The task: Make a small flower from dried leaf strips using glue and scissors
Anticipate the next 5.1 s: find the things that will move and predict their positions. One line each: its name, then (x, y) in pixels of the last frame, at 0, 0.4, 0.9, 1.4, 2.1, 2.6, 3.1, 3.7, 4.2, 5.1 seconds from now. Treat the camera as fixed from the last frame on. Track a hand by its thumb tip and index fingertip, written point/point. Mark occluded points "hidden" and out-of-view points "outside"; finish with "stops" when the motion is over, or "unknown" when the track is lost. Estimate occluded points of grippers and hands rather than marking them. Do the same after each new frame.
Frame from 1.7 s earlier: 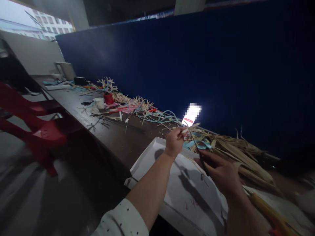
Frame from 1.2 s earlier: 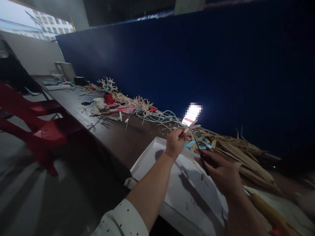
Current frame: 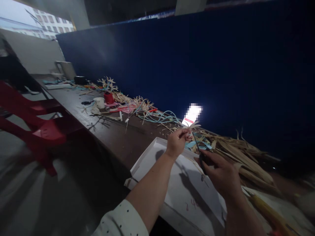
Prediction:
black-handled scissors: (200, 153) (200, 153) (201, 152) (202, 152) (201, 151) (209, 150) (198, 159) (189, 167) (187, 169) (184, 170)
small dried-leaf flower: (190, 128) (191, 128) (192, 129) (193, 130) (191, 130) (192, 129) (194, 133) (196, 134) (197, 136) (196, 138)
left hand: (189, 132)/(191, 132) (189, 133)/(191, 133) (192, 135)/(193, 134) (195, 135)/(196, 136) (196, 135)/(196, 133) (193, 132)/(193, 132) (191, 135)/(193, 132) (191, 135)/(194, 134) (193, 136)/(194, 136) (193, 138)/(193, 137)
right hand: (198, 158)/(199, 149) (198, 158)/(200, 150) (200, 158)/(201, 150) (201, 158)/(201, 150) (200, 158)/(200, 149) (205, 153)/(207, 146) (197, 161)/(204, 164) (192, 171)/(195, 170) (191, 175)/(196, 176) (197, 160)/(192, 157)

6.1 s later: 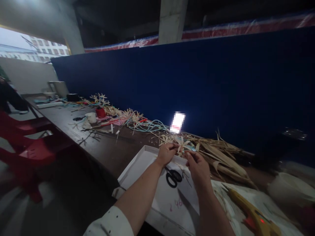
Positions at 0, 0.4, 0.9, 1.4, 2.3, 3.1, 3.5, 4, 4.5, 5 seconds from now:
black-handled scissors: (171, 174) (171, 174) (171, 174) (170, 172) (169, 176) (172, 167) (177, 163) (181, 159) stops
small dried-leaf flower: (182, 146) (182, 148) (182, 150) (183, 146) (180, 142) (174, 139) (172, 137) stops
left hand: (180, 149)/(181, 147) (182, 149)/(183, 148) (181, 149)/(182, 148) (180, 147)/(181, 146) (177, 144)/(178, 143) (170, 140)/(172, 138) (167, 138)/(170, 136) (164, 137)/(167, 135) (166, 138)/(167, 134) (166, 138)/(168, 136)
right hand: (187, 152)/(185, 152) (185, 153)/(183, 155) (177, 160)/(176, 162) (168, 178)/(169, 169) (169, 176)/(169, 173) (174, 170)/(170, 164) (177, 165)/(176, 158) (179, 160)/(177, 157) (181, 160)/(177, 159) (183, 161)/(178, 158)

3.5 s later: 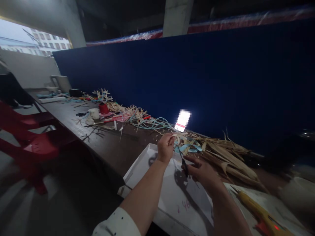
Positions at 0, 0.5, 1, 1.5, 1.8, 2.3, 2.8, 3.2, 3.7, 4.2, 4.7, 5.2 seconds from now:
black-handled scissors: (184, 163) (187, 159) stops
right hand: (184, 166)/(183, 158) (188, 161)/(185, 158) (191, 161)/(185, 160) (192, 162)/(186, 158) (192, 162)/(187, 159) (191, 162)/(187, 159) stops

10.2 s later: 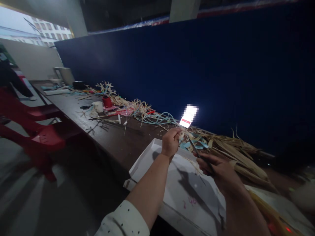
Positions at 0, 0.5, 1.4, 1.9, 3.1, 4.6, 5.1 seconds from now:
black-handled scissors: (199, 155) (199, 155) (198, 155) (198, 155) (198, 154) (184, 166) (183, 169)
small dried-leaf flower: (184, 132) (184, 131) (185, 132) (185, 131) (184, 132) (187, 132) (191, 135)
left hand: (179, 133)/(183, 130) (179, 133)/(183, 131) (179, 132)/(184, 129) (179, 133)/(183, 130) (179, 133)/(182, 131) (182, 135)/(186, 133) (186, 136)/(187, 135)
right hand: (197, 159)/(195, 155) (196, 159)/(194, 154) (194, 159)/(194, 152) (194, 159)/(194, 151) (197, 157)/(196, 149) (189, 169)/(185, 167) (189, 170)/(183, 167)

